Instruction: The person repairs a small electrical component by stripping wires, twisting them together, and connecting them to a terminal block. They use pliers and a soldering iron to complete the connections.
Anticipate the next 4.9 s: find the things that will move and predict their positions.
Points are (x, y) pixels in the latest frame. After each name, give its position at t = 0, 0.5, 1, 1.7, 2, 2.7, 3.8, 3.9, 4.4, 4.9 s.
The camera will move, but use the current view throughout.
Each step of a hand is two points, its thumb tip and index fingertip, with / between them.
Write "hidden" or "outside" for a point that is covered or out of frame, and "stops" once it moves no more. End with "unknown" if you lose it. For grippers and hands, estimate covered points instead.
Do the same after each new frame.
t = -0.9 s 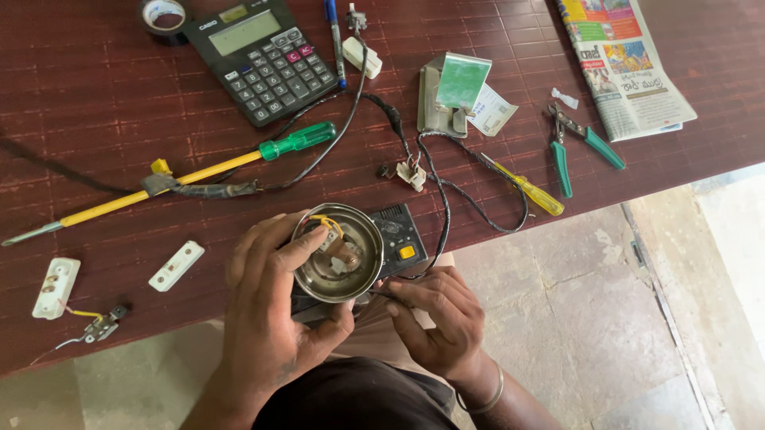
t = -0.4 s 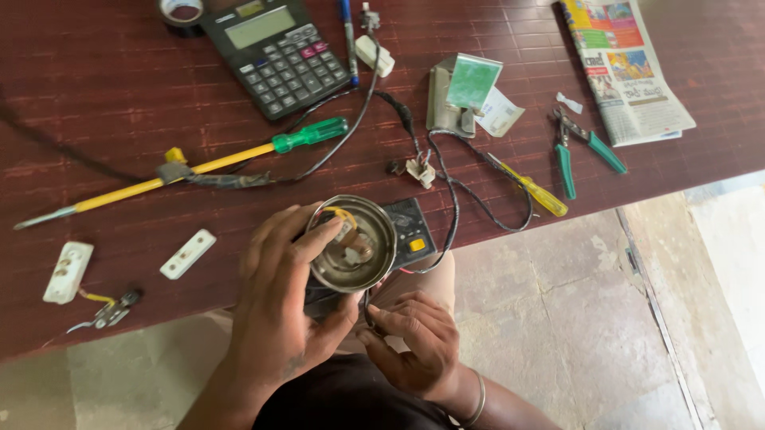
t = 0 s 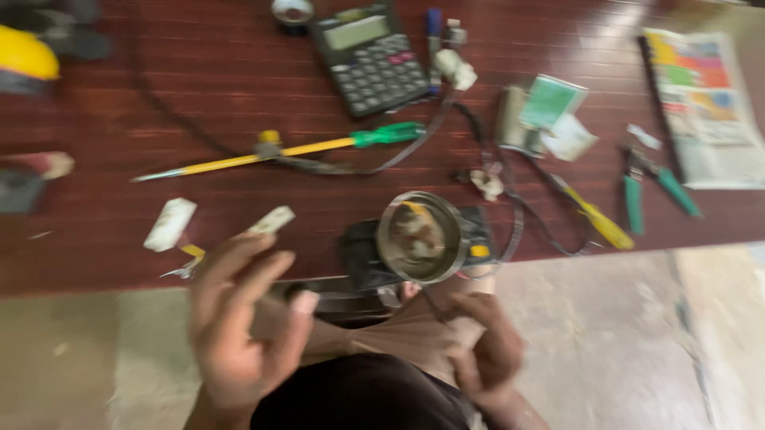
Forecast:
small metal switch component with yellow wire: (191, 266) (191, 266) (443, 383) (464, 276) (456, 271) (453, 275) (458, 277) (458, 274) (454, 280) (453, 270)
left hand: (306, 293)/(280, 254) (200, 287)/(176, 264) (404, 380)/(412, 366) (456, 301)/(472, 238) (454, 295)/(471, 238) (441, 284)/(458, 256) (436, 286)/(471, 241) (436, 284)/(473, 230) (438, 286)/(467, 244) (437, 293)/(459, 265)
right hand: (452, 338)/(463, 298) (518, 334)/(516, 306) (459, 408)/(468, 355) (462, 294)/(482, 279) (449, 281)/(472, 265) (447, 289)/(473, 274) (448, 291)/(476, 279) (447, 292)/(475, 281) (440, 294)/(465, 281) (446, 297)/(469, 278)

